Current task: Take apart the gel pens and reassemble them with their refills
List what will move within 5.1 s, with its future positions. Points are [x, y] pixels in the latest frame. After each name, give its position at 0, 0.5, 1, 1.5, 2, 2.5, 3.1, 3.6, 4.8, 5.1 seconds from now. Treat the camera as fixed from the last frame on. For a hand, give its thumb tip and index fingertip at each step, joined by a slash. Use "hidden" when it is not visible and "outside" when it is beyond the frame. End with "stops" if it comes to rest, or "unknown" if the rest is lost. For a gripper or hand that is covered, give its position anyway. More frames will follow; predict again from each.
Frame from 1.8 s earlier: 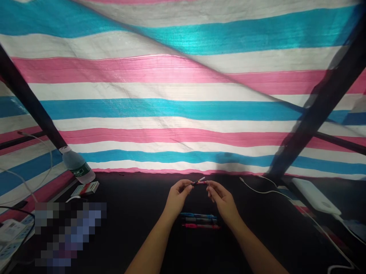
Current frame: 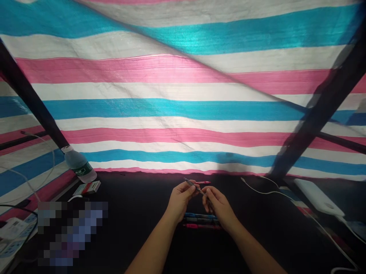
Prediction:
black gel pen with grey grip: [197, 188] [198, 188] [198, 189] [197, 188] [197, 188] [226, 191] [225, 193] [222, 195] [203, 212] [203, 212]
left hand: [196, 187]/[195, 182] [195, 186]/[195, 182] [195, 187]/[195, 183] [197, 188]/[197, 184] [198, 188]/[198, 183] [190, 186]/[188, 181] [190, 187]/[189, 183] [198, 190]/[198, 187] [203, 234]/[206, 212] [201, 233]/[207, 213]
right hand: [205, 190]/[202, 194] [203, 193]/[202, 194] [206, 190]/[202, 199] [203, 193]/[201, 195] [206, 192]/[201, 193] [242, 179]/[242, 189] [244, 183]/[245, 196] [243, 181]/[239, 197] [235, 180]/[230, 185] [234, 180]/[229, 186]

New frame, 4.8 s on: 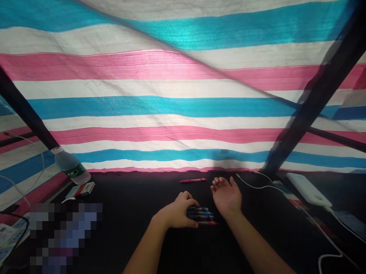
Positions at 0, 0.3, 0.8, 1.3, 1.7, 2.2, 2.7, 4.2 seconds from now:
red gel pen: [193, 180] [193, 180] [193, 180] [195, 183] [195, 185] [193, 184] [191, 183] [193, 189]
left hand: [199, 231]/[202, 209] [197, 230]/[203, 210] [198, 206]/[198, 198] [187, 189]/[189, 190] [185, 190]/[188, 189] [183, 180]/[183, 179] [184, 181]/[181, 182] [192, 190]/[192, 188]
right hand: [229, 177]/[225, 182] [229, 176]/[224, 182] [227, 177]/[222, 182] [225, 177]/[221, 183] [222, 177]/[217, 184] [204, 184]/[199, 186] [205, 183]/[201, 185] [205, 184]/[202, 186]

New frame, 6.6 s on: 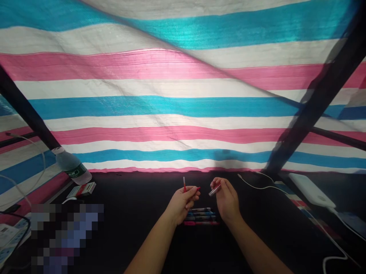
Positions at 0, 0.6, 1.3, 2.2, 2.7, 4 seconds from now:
clear pen barrel with red clip: [214, 190] [207, 190] [208, 187] [208, 188] [203, 192] [198, 193]
left hand: [198, 187]/[198, 190] [199, 187]/[198, 190] [194, 184]/[195, 184] [196, 185]/[197, 191] [199, 187]/[199, 192] [193, 182]/[194, 187]
right hand: [220, 180]/[216, 182] [203, 186]/[203, 189] [209, 183]/[206, 183] [207, 184]/[206, 186] [202, 187]/[200, 189] [198, 192]/[194, 193]

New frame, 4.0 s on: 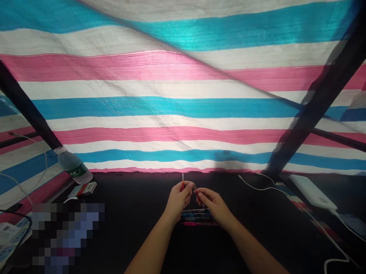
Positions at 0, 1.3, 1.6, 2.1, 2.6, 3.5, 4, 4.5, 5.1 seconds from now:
red gel pen: [186, 187] [191, 189] [195, 188] [193, 186] [193, 185] [192, 188] [188, 183] [183, 182] [185, 183]
clear pen barrel with red clip: [198, 193] hidden hidden hidden [202, 196] [202, 197] [201, 194] [206, 189] [204, 191]
left hand: [193, 182]/[194, 188] [198, 193]/[194, 183] [199, 192]/[198, 188] [197, 189]/[198, 186] [191, 184]/[191, 180] [194, 187]/[193, 181] [190, 183]/[189, 181] [185, 178]/[188, 180] [186, 178]/[189, 184]
right hand: [198, 193]/[195, 194] [199, 194]/[195, 196] [197, 196]/[198, 205] [196, 197]/[200, 207] [198, 195]/[202, 205] [199, 197]/[204, 207] [202, 193]/[199, 195] [206, 190]/[203, 191] [204, 192]/[201, 193]

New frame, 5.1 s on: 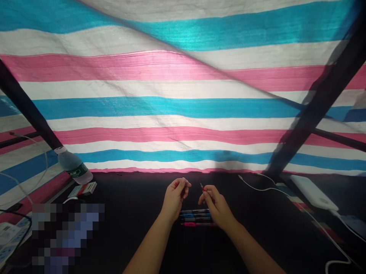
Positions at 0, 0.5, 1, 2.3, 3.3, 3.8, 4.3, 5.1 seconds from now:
red gel pen: [185, 183] [192, 186] [189, 185] [189, 187] [191, 187] stops
left hand: [186, 179]/[189, 184] [192, 182]/[193, 184] [192, 183]/[193, 182] [192, 189]/[198, 182] [194, 191]/[195, 188] [194, 189]/[194, 187] [192, 188]/[195, 186] [197, 192]/[192, 186]
right hand: [204, 193]/[202, 193] [202, 195]/[200, 197] [202, 195]/[200, 198] [200, 196]/[198, 196] [206, 191]/[203, 182] unknown

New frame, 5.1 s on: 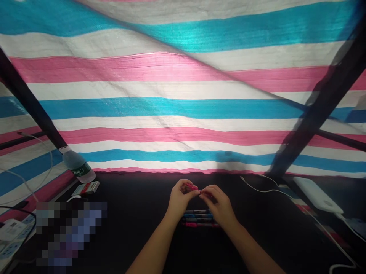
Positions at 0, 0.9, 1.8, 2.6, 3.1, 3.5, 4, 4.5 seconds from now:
red gel pen: [194, 188] [195, 187] [195, 188] [196, 188] [196, 188] [196, 188] [194, 186] [196, 206]
left hand: [199, 192]/[194, 186] [198, 190]/[197, 185] [198, 189]/[197, 184] [197, 188]/[197, 185] [197, 188]/[196, 186] [198, 189]/[197, 188] [194, 188]/[192, 185] [191, 205]/[190, 206]
right hand: [203, 194]/[201, 194] [201, 194]/[201, 196] [203, 194]/[198, 197] [202, 193]/[197, 196] [202, 194]/[196, 197] [203, 192]/[200, 201] [206, 188]/[204, 188] [205, 200]/[204, 204]

